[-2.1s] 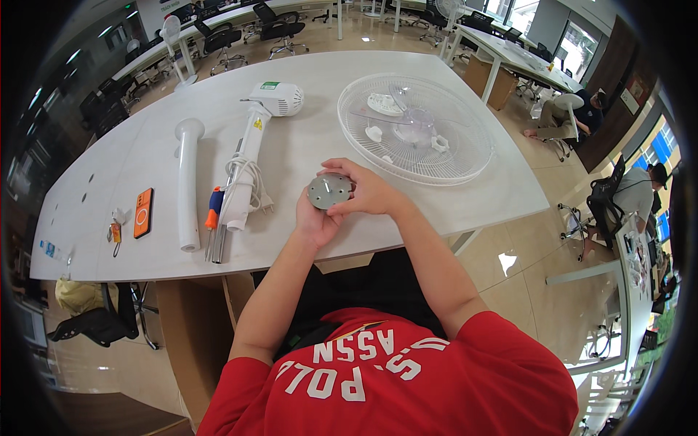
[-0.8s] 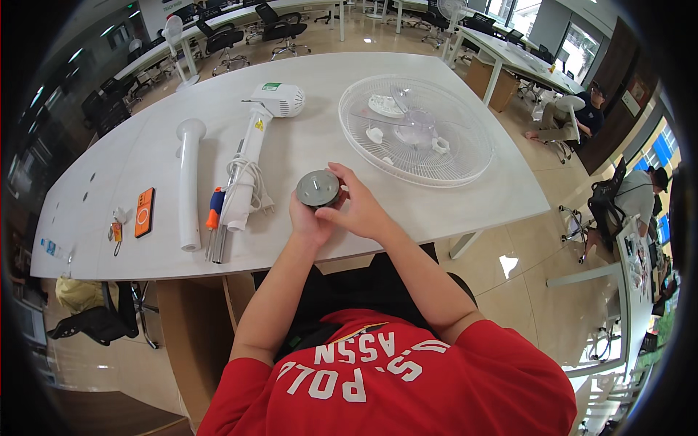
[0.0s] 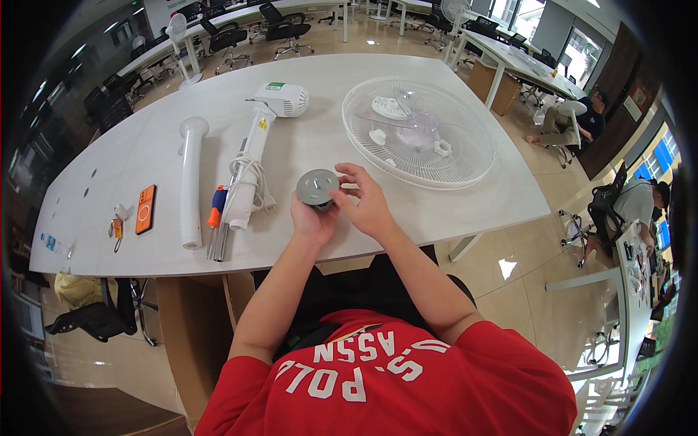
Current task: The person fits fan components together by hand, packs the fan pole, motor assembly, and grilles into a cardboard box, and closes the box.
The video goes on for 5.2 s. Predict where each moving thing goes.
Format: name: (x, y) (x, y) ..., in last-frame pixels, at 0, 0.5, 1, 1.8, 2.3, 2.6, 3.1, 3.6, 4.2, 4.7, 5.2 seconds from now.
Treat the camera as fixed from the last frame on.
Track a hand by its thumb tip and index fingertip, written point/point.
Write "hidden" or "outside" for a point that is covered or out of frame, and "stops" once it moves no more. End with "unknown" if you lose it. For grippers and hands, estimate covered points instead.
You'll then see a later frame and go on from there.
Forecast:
grey knob with metal disc and bolt: (317, 189) (318, 187) (317, 189) (320, 180) (323, 180) (322, 180) (311, 179) (316, 181) (316, 181) (322, 181) (328, 175)
left hand: (304, 183)/(324, 173) (305, 185)/(325, 174) (302, 184)/(323, 174) (298, 177)/(323, 164) (301, 175)/(330, 166) (302, 175)/(331, 166) (290, 178)/(328, 169) (304, 176)/(333, 171) (303, 177)/(328, 169) (307, 177)/(336, 169) (315, 169)/(340, 161)
right hand: (335, 191)/(339, 168) (317, 213)/(334, 171) (351, 180)/(354, 162) (338, 173)/(330, 164) (340, 170)/(331, 164) (340, 170)/(331, 164) (337, 205)/(341, 195) (338, 198)/(341, 193) (338, 181)/(337, 178) (348, 171)/(351, 159) (351, 175)/(359, 145)

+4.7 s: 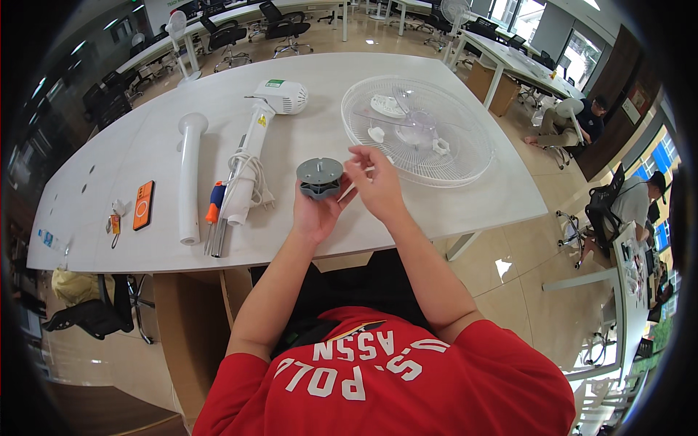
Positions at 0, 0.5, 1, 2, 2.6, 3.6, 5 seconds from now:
grey knob with metal disc and bolt: (320, 177) (325, 171) (400, 115) (408, 104) (412, 98) stops
left hand: (305, 172)/(333, 164) (313, 164)/(338, 157) (387, 110)/(411, 108) (393, 96)/(418, 96) (394, 97)/(419, 97) (392, 96)/(416, 95) (397, 94)/(422, 95)
right hand: (346, 167)/(349, 155) (349, 170)/(357, 141) (444, 120)/(450, 109) (436, 97)/(444, 87) (398, 101)/(424, 84) (410, 100)/(423, 86) (425, 90)/(420, 89)

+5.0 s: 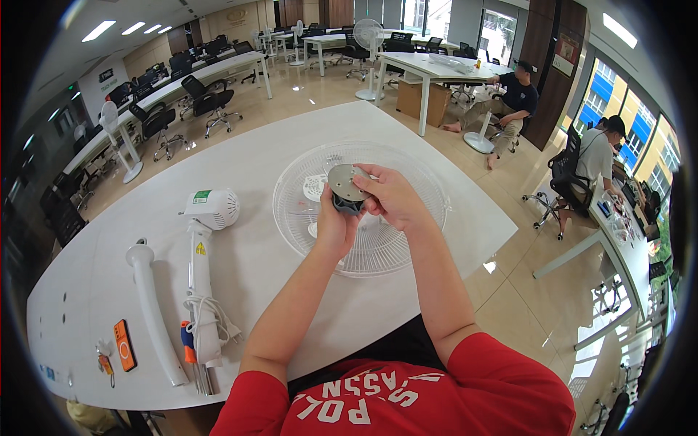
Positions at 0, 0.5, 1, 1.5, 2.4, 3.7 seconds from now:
grey knob with metal disc and bolt: (348, 187) (348, 188) (351, 192) (357, 192) (360, 201) (328, 182)
left hand: (327, 185)/(355, 176) (326, 183)/(357, 175) (330, 186)/(354, 176) (336, 185)/(357, 177) (336, 184)/(358, 179) (311, 177)/(335, 167)
right hand: (356, 177)/(352, 170) (356, 178)/(352, 170) (360, 196)/(346, 178) (349, 188)/(353, 156) (358, 197)/(348, 182) (353, 206)/(338, 169)

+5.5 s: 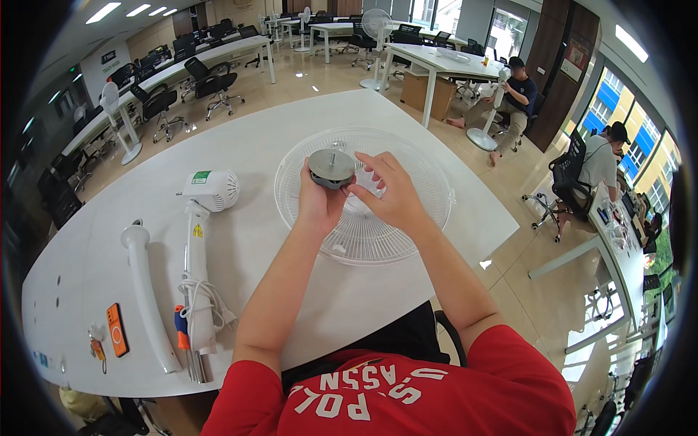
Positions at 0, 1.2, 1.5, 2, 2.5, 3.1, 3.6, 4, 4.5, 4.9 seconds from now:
grey knob with metal disc and bolt: (332, 169) (336, 170) (347, 172) (364, 177) (436, 175) (418, 186) (401, 236) (375, 195) (355, 193) (360, 194)
clear plastic fan blade: hidden hidden hidden hidden (369, 193) (367, 191) (364, 193) (373, 145) (360, 134) (301, 122)
left hand: (309, 159)/(337, 155) (308, 160)/(341, 150) (323, 156)/(354, 158) (342, 159)/(363, 167) (351, 173)/(351, 175) (374, 188)/(364, 167) (377, 187)/(367, 165) (376, 137)/(364, 132) (360, 131)/(354, 123) (288, 113)/(293, 104)
right hand: (353, 191)/(357, 157) (358, 180)/(358, 155) (357, 178)/(355, 155) (362, 190)/(362, 159) (426, 181)/(420, 171) (426, 183)/(414, 190) (399, 252)/(398, 226) (372, 213)/(372, 181) (357, 210)/(356, 176) (338, 181)/(341, 159)

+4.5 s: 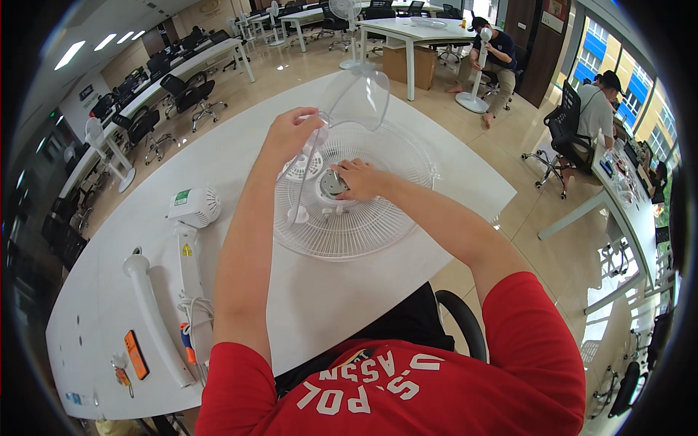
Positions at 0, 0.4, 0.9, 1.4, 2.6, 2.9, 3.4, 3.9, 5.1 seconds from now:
clear plastic fan blade: (320, 125) (254, 128) (231, 142) (285, 131) (308, 140) (338, 146) (343, 163) (322, 124) (338, 171)
white perforated round motor cover: (303, 166) (302, 161) (303, 143) (338, 184) stops
left hand: (319, 122)/(316, 115) (240, 122)/(247, 111) (220, 138)/(221, 121) (283, 140)/(279, 114) (306, 149)/(301, 124) (339, 151)/(334, 131) (349, 174)/(342, 151) (329, 137)/(324, 112) (293, 186)/(305, 192)
right hand: (339, 201)/(334, 166) (314, 175)/(315, 151) (306, 146)/(308, 136) (341, 185)/(338, 168) (352, 210)/(339, 207) (379, 199)/(372, 189) (415, 184)/(411, 174) (410, 170)/(406, 162) (338, 184)/(335, 161)

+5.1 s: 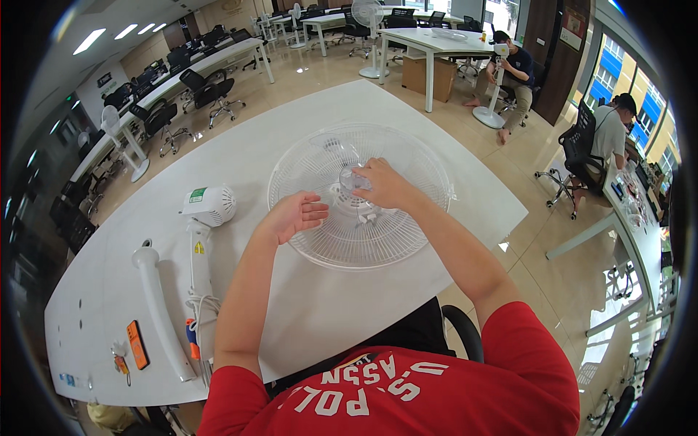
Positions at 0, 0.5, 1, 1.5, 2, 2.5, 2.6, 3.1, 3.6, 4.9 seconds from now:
clear plastic fan blade: (356, 181) (356, 185) (338, 196) stops
white flared pole sleeve: (158, 316) (158, 316) (158, 316) (158, 316) (158, 316) (158, 316) (158, 316) (151, 306) (156, 422) outside
chrome metal tube: hidden hidden (194, 339) (194, 339) (194, 339) (194, 339) (194, 339) (207, 328) (210, 327) outside
left hand: (310, 193)/(321, 199) (257, 253)/(255, 241) (179, 332)/(163, 325) (192, 387)/(176, 381) (221, 376)/(201, 370) (213, 360)/(189, 353) (205, 353)/(184, 350) (181, 337)/(168, 340) outside outside
right hand: (355, 194)/(353, 170) (356, 196)/(354, 172) (284, 265)/(277, 255) (268, 301)/(263, 297) (220, 297)/(217, 292) (202, 330)/(199, 322) (204, 329)/(201, 321) (200, 314)/(196, 309) (214, 310)/(205, 311) outside

